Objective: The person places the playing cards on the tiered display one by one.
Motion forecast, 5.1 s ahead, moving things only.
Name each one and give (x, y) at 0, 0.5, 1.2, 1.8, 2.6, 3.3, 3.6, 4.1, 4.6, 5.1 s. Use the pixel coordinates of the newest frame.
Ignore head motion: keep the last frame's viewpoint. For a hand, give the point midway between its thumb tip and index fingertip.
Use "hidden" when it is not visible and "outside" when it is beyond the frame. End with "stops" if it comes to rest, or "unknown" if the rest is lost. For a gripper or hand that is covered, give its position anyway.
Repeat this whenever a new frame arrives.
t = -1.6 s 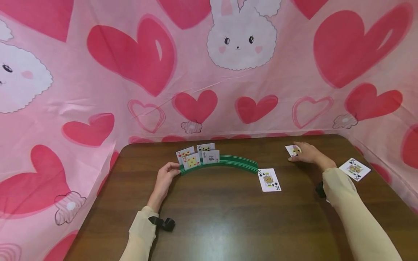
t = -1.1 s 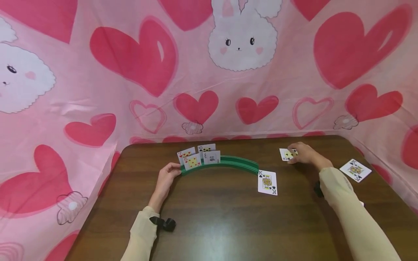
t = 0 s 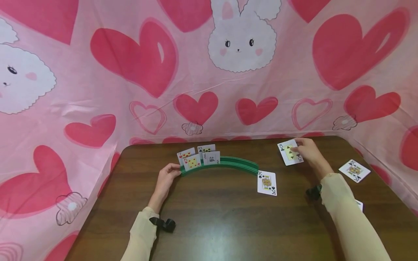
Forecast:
three of clubs playing card: (291, 152) (285, 151) (275, 150) (269, 149) (262, 145) (256, 143) (251, 143) (245, 144) (240, 145) (235, 148)
right hand: (293, 146) (289, 145) (281, 144) (274, 142) (268, 139) (262, 137) (258, 137) (252, 140) (248, 141) (242, 143)

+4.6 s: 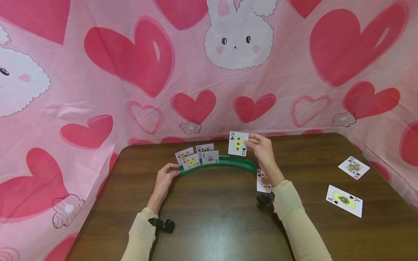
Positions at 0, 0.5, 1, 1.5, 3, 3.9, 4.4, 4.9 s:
three of clubs playing card: (238, 144) (234, 146) (230, 147) (227, 148) stops
right hand: (246, 139) (241, 141) (237, 143) (235, 144) (233, 147) (248, 149) (270, 155) (274, 166)

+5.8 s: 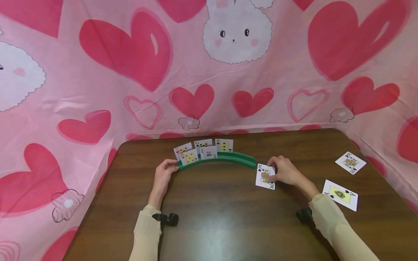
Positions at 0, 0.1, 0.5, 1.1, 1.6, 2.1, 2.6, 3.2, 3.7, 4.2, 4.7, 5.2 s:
king of spades playing card: (265, 176) (266, 176) (270, 173) (260, 157) (252, 150) (249, 147) (246, 145) (242, 144) (240, 146) (237, 147) (231, 149) (229, 150)
right hand: (268, 174) (270, 173) (273, 162) (268, 148) (261, 141) (258, 139) (255, 137) (252, 136) (249, 137) (244, 138) (239, 143) (236, 145)

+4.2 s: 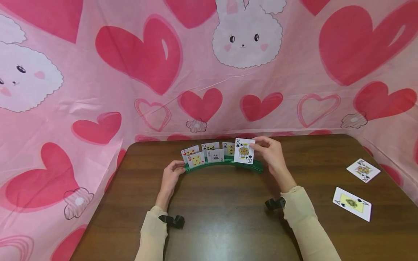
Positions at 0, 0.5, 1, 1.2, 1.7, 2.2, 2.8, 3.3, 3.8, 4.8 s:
king of spades playing card: (244, 151) (238, 153) (236, 154) stops
king of clubs playing card: (363, 170) (363, 170) (363, 170) (363, 170) (363, 170) (363, 170) (363, 170) (363, 170) (332, 161) (295, 172)
right hand: (252, 142) (246, 147) (243, 149) (243, 150) (242, 151) (244, 152) (279, 146) (325, 147) (334, 154) (298, 172)

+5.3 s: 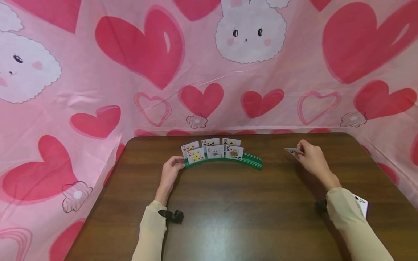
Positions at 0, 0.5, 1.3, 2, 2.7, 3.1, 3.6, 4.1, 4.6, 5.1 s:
king of clubs playing card: (295, 152) (287, 149) (278, 147) (276, 146) (273, 145) (269, 146) (263, 146) (258, 147) (254, 148) (253, 149)
right hand: (300, 153) (292, 147) (279, 143) (276, 141) (272, 140) (268, 141) (265, 142) (260, 143) (257, 144) (254, 146)

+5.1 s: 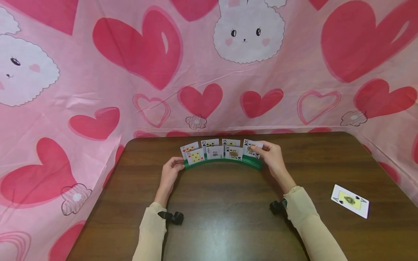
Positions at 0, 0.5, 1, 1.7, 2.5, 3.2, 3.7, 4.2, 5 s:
ace of spades playing card: (349, 200) (349, 200) (349, 200) (349, 200) (349, 198) (339, 172) (329, 160) (315, 153) (295, 147)
right hand: (254, 146) (253, 147) (256, 150) (308, 166) (346, 191) (344, 166) (337, 152) (324, 147) (304, 141)

